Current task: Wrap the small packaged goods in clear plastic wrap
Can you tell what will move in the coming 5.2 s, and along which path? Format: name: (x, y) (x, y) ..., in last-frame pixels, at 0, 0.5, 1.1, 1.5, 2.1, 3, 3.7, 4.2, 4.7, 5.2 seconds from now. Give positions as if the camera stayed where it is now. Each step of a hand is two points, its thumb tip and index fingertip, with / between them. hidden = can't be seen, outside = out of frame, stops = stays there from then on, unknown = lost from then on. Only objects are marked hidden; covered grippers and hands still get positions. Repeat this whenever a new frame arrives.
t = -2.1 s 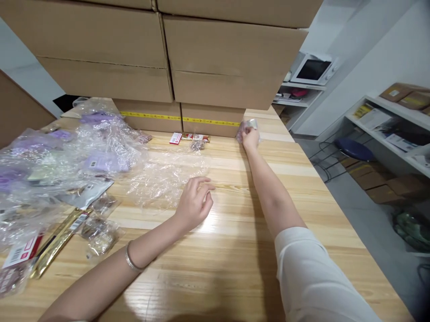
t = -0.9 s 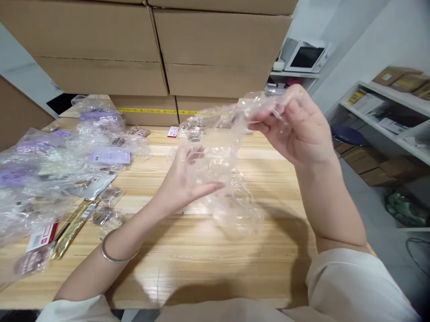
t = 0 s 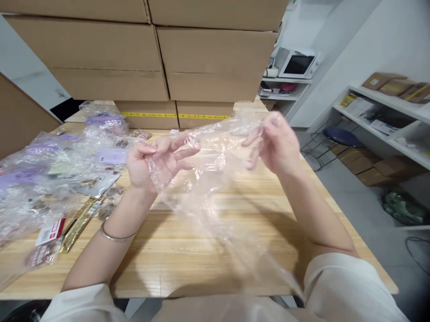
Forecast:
clear plastic wrap sheet: (212, 179) (218, 200) (222, 195) (222, 196) (204, 190) (204, 190) (204, 190) (204, 190) (209, 196) (215, 194)
red and gold snack bar: (190, 131) (190, 131) (190, 131) (190, 131) (190, 131) (185, 131) (197, 167) (201, 174) (207, 174) (207, 174)
small brown snack packet: (194, 139) (194, 139) (194, 139) (194, 139) (192, 139) (195, 132) (211, 163) (215, 177) (216, 182) (220, 181)
left hand: (162, 148)/(154, 160) (183, 154)/(178, 153) (182, 157)/(182, 144) (154, 144)/(155, 150) (143, 162)/(130, 152) (208, 210)/(212, 194) (208, 210)/(211, 194) (171, 184)/(163, 200) (172, 185)/(167, 176) (159, 174)/(148, 170)
right hand: (261, 126)/(252, 130) (247, 155)/(238, 140) (218, 163)/(225, 146) (213, 177)/(213, 160) (192, 138)/(192, 133) (194, 140)/(197, 132) (214, 169)/(213, 165) (216, 188)/(211, 169) (220, 186)/(214, 172) (246, 196)/(233, 183)

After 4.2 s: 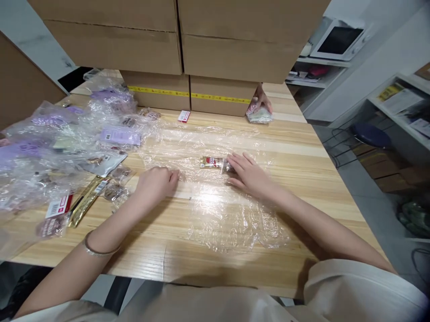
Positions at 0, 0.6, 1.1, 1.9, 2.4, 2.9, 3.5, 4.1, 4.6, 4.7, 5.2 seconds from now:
clear plastic wrap sheet: (216, 186) (220, 187) (227, 187) (227, 174) (226, 156) (219, 155) (216, 153) (232, 148) (240, 153) (241, 154) (240, 163)
red and gold snack bar: (213, 163) (219, 163) (219, 163) (219, 163) (219, 163) (219, 163) (219, 163) (219, 163) (219, 163) (228, 163) (224, 175)
small brown snack packet: (230, 168) (230, 174) (238, 174) (238, 174) (238, 174) (238, 174) (238, 174) (238, 174) (238, 174) (237, 175) (232, 190)
left hand: (178, 170)/(169, 185) (180, 171)/(174, 161) (167, 159)/(155, 152) (201, 184)/(200, 188) (222, 163)/(225, 151) (203, 174)/(201, 155) (186, 170)/(177, 157) (232, 174)/(234, 161) (215, 182)/(226, 163) (208, 177)/(222, 163) (202, 186)/(219, 184)
right hand: (227, 179)/(223, 158) (231, 177)/(225, 161) (259, 191)/(246, 175) (273, 191)/(269, 197) (257, 155)/(263, 146) (242, 170)/(242, 155) (222, 161)/(221, 149) (246, 147)/(248, 130) (235, 190)/(232, 161) (236, 187)/(233, 162) (232, 198)/(224, 182)

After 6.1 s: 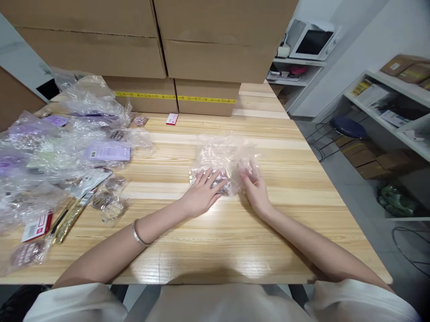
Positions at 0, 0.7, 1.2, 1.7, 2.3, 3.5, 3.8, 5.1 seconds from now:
clear plastic wrap sheet: (223, 165) (209, 167) (208, 166) (217, 168) (217, 168) (246, 116) (247, 114) (253, 105)
small brown snack packet: (222, 187) hidden hidden (217, 168) (216, 168) hidden hidden hidden
left hand: (221, 194)/(226, 181) (208, 209)/(216, 178) (198, 188)/(207, 183) (204, 175)/(205, 164) (205, 176)/(211, 169) (188, 172)/(185, 151) (187, 169)/(185, 151) (193, 145)/(205, 152)
right hand: (240, 173)/(245, 155) (208, 209)/(199, 182) (224, 193)/(210, 180) (221, 167)/(226, 170) (228, 180)/(220, 171) (254, 129)/(257, 118) unknown

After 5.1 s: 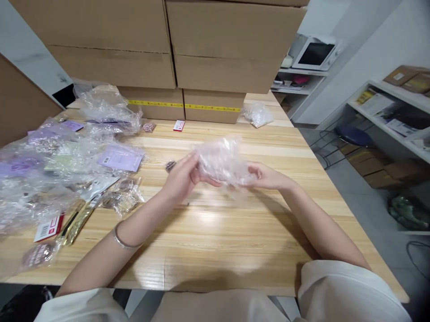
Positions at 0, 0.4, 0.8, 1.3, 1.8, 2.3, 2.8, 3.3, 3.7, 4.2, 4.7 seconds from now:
clear plastic wrap sheet: (223, 164) (231, 185) (233, 202) (240, 177) (234, 181) (227, 194) (224, 204) stops
small dark striped snack packet: (171, 166) (171, 166) (171, 166) (171, 166) (171, 166) (171, 166) hidden hidden hidden hidden (251, 215)
small pink wrapped candy: hidden hidden (190, 167) (190, 167) (190, 167) (190, 167) (190, 167) (190, 167) (163, 139) (206, 174) (261, 219)
left hand: (202, 153)/(212, 159) (198, 148)/(210, 165) (222, 185)/(219, 191) (213, 185)/(213, 182) (211, 165)/(210, 168) (206, 164)/(212, 167) (184, 162)/(173, 151) unknown
right hand: (241, 183)/(226, 172) (235, 164)/(232, 170) (230, 178)/(222, 182) (258, 156)/(262, 160) (248, 152)/(244, 162) (245, 158)/(245, 151) (225, 178)/(231, 160) unknown

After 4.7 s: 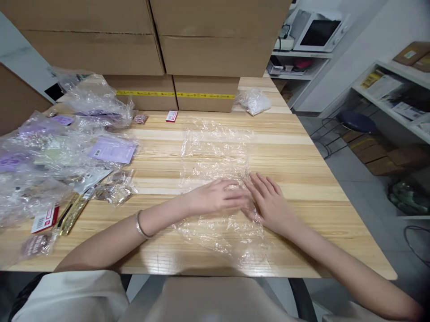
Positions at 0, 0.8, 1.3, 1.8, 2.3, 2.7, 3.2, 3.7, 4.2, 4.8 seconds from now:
clear plastic wrap sheet: (218, 192) (217, 172) (214, 170) (208, 165) (205, 165) (205, 165) (208, 161) (209, 162) (209, 172) (208, 172)
small dark striped snack packet: (243, 202) (210, 185) (210, 185) (210, 185) (210, 185) (210, 185) (210, 175) (211, 175) (209, 179) (207, 179)
small pink wrapped candy: (251, 206) (230, 186) (230, 186) (230, 186) (230, 186) (230, 186) (232, 175) (232, 175) (234, 180) (227, 179)
left hand: (229, 204)/(246, 201) (182, 232)/(201, 189) (186, 195)/(194, 195) (177, 177)/(173, 175) (199, 201)/(209, 184) (196, 193)/(213, 179) (179, 175)/(182, 176) (187, 186)/(195, 172) (180, 170)/(181, 173) (178, 187)/(186, 181)
right hand: (243, 208)/(244, 183) (238, 178)/(236, 187) (236, 180)/(229, 193) (246, 177)/(251, 180) (241, 188)/(248, 162) (245, 195)/(228, 175) (249, 174)/(245, 176) (246, 186)/(242, 164) (248, 175)/(245, 175) (246, 184)/(237, 181)

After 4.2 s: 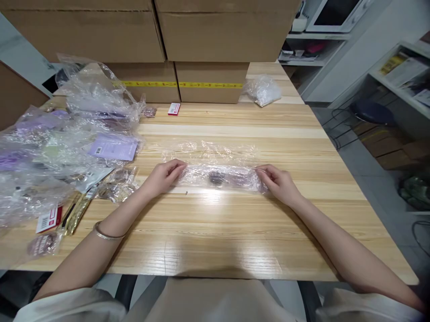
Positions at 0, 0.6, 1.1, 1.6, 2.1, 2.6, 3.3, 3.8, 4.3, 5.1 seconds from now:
clear plastic wrap sheet: (216, 170) (215, 170) (220, 178) (216, 171) (239, 173) (238, 174) (223, 172) (266, 103) (250, 92) (249, 90)
flat purple packet: (113, 148) (113, 148) (113, 148) (113, 148) (113, 148) (113, 148) (113, 148) (113, 148) (113, 148) (103, 145)
left hand: (185, 168)/(185, 170) (183, 186)/(192, 179) (186, 165)/(183, 166) (202, 190)/(193, 182) (240, 202)/(237, 176) (237, 198)/(240, 179) (210, 177)/(218, 173) (181, 164)/(186, 162) (181, 162)/(184, 160) (138, 137)/(138, 134)
right hand: (258, 172)/(254, 173) (255, 183)/(245, 178) (256, 173)/(259, 173) (238, 196)/(230, 174) (243, 196)/(249, 193) (246, 190)/(247, 175) (235, 190)/(227, 172) (278, 96)/(278, 97) (242, 92)/(246, 90) (228, 146)/(230, 133)

